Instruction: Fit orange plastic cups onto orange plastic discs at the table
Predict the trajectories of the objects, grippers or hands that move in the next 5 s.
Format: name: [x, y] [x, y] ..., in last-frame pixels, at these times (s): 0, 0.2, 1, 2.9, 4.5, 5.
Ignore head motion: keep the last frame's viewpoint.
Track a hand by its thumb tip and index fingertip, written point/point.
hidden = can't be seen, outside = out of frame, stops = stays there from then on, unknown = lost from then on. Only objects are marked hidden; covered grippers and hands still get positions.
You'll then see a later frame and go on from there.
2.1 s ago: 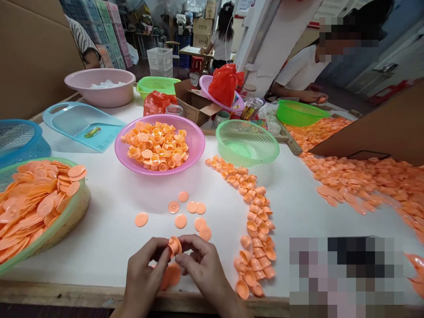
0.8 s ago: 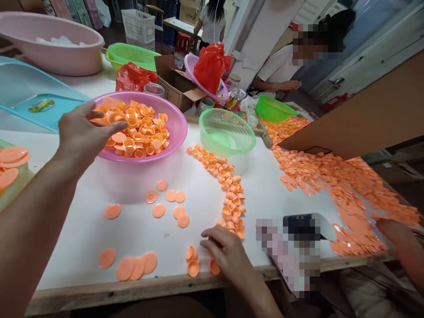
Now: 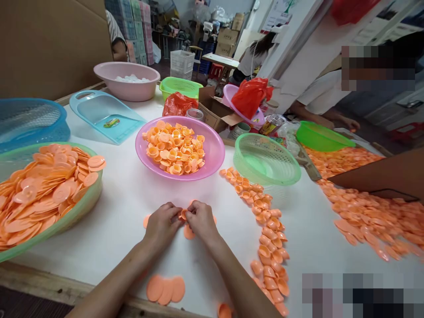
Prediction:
green mesh basket of orange discs: [43, 196] [43, 196] [43, 196] [58, 220] hidden hidden
pile of orange plastic discs: hidden hidden hidden [76, 209] [121, 225] [144, 236]
left hand: [181, 217]/[184, 216] [181, 215]/[184, 210] [178, 199]/[176, 203] outside unknown
right hand: [190, 213]/[188, 214] [189, 213]/[187, 215] [207, 221]/[204, 218] [93, 227]/[95, 190] [114, 222]/[115, 198] [167, 222]/[162, 207]

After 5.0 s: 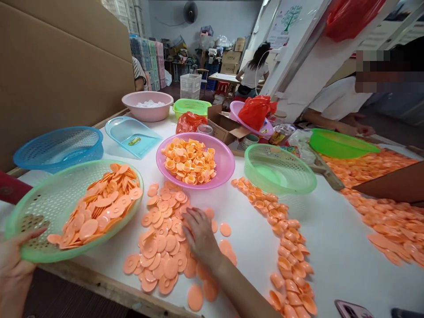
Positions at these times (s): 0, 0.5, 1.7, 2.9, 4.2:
pile of orange plastic discs: [166, 240] [173, 243] [168, 243] [167, 228] [164, 230]
right hand: [185, 228]/[180, 214] [208, 257]/[215, 230] [231, 234]/[229, 221] [265, 202]/[258, 197] [212, 207]/[208, 209]

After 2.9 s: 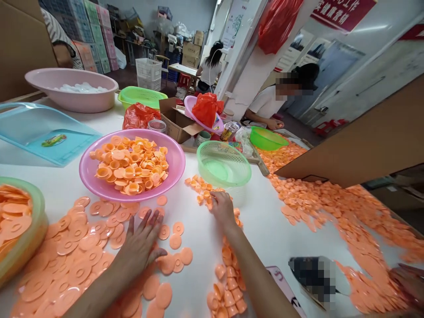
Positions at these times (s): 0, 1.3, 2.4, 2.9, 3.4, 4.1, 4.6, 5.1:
pile of orange plastic discs: [93, 261] [80, 267] stops
orange plastic cup: hidden hidden [201, 214] [195, 237] [177, 221] [176, 217] [155, 176] hidden
orange plastic cup: hidden hidden hidden hidden hidden hidden [207, 196] [163, 230]
left hand: [164, 247]/[164, 218] [155, 215]/[155, 220] [174, 220]/[174, 226] [171, 223]/[172, 226] [170, 222]/[174, 225] [173, 222]/[174, 223] [155, 182]/[157, 177] [153, 234]/[159, 234]
right hand: [212, 198]/[207, 194] [161, 213]/[157, 216] [209, 205]/[207, 204] [198, 232]/[193, 221] [183, 220]/[180, 222] [182, 217]/[178, 219] [211, 195]/[207, 194] [169, 228]/[165, 229]

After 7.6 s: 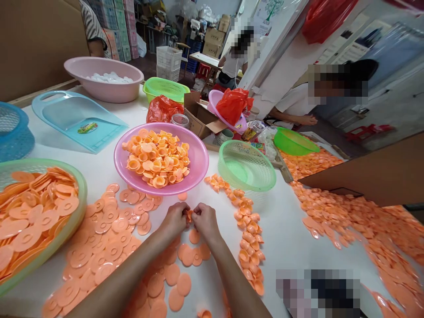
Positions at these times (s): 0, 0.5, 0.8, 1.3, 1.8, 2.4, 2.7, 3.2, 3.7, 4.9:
orange plastic cup: [189, 215] [190, 212] [195, 203] hidden hidden hidden hidden hidden hidden hidden
orange plastic cup: hidden hidden hidden hidden hidden hidden hidden hidden [219, 217] [181, 219]
left hand: [185, 216]/[191, 212] [187, 215]/[189, 216] [188, 200]/[188, 204] [162, 230]/[166, 229] [186, 224]/[187, 227] [192, 219]/[193, 225] [192, 220]/[192, 226] [160, 164]/[159, 160] [179, 229]/[179, 228] [180, 222]/[180, 220]
right hand: [195, 215]/[194, 215] [193, 213]/[191, 216] [211, 193]/[210, 196] [211, 203]/[211, 200] [198, 219]/[195, 220] [196, 226]/[191, 231] [195, 228]/[189, 230] [226, 220]/[221, 214] [220, 216]/[218, 212] [188, 220]/[182, 226]

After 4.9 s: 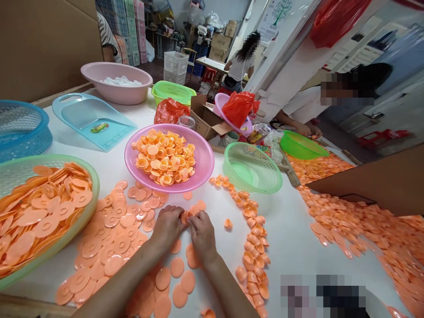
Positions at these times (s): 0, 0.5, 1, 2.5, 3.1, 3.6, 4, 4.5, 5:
orange plastic cup: [228, 224] [228, 224] hidden [174, 225] hidden hidden hidden hidden hidden
orange plastic cup: hidden hidden hidden hidden hidden [212, 188] [212, 188] [217, 194] [200, 190]
left hand: [185, 220]/[184, 219] [186, 212]/[188, 214] [188, 212]/[190, 217] [172, 224]/[174, 231] [184, 208]/[191, 211] [179, 203]/[186, 193] [176, 210]/[182, 210] [181, 195]/[188, 188] [172, 242]/[178, 244]
right hand: [193, 219]/[186, 225] [191, 218]/[184, 223] [211, 221]/[200, 214] [173, 231]/[168, 236] [235, 200]/[231, 193] [215, 189]/[210, 181] [219, 199]/[214, 190] [213, 196]/[210, 189] [199, 193]/[197, 193]

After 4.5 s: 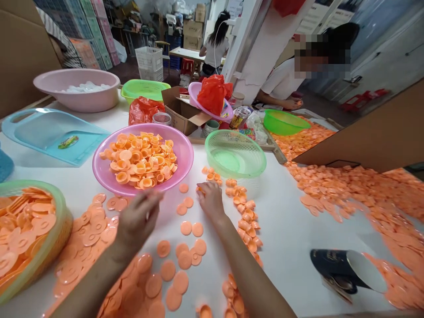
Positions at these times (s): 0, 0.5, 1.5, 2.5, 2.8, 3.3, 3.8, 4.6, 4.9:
orange plastic cup: [199, 188] [182, 188] [160, 227] [155, 228] [165, 164] hidden hidden hidden hidden
orange plastic cup: hidden hidden [204, 205] [204, 205] [204, 205] [204, 205] [204, 205] [200, 210] [167, 213]
left hand: [155, 199]/[162, 189] [158, 247]/[166, 247] [161, 228]/[164, 226] [144, 212]/[148, 211] [145, 202]/[138, 192] [161, 242]/[162, 216] [167, 244]/[165, 216] [171, 246]/[172, 219] [169, 247]/[171, 218]
right hand: [198, 190]/[194, 185] [184, 190]/[182, 191] [169, 223]/[166, 226] [167, 216]/[166, 220] [173, 162]/[173, 161] [214, 204]/[211, 198] [216, 202]/[211, 199] [201, 209]/[199, 210] [172, 209]/[170, 211]

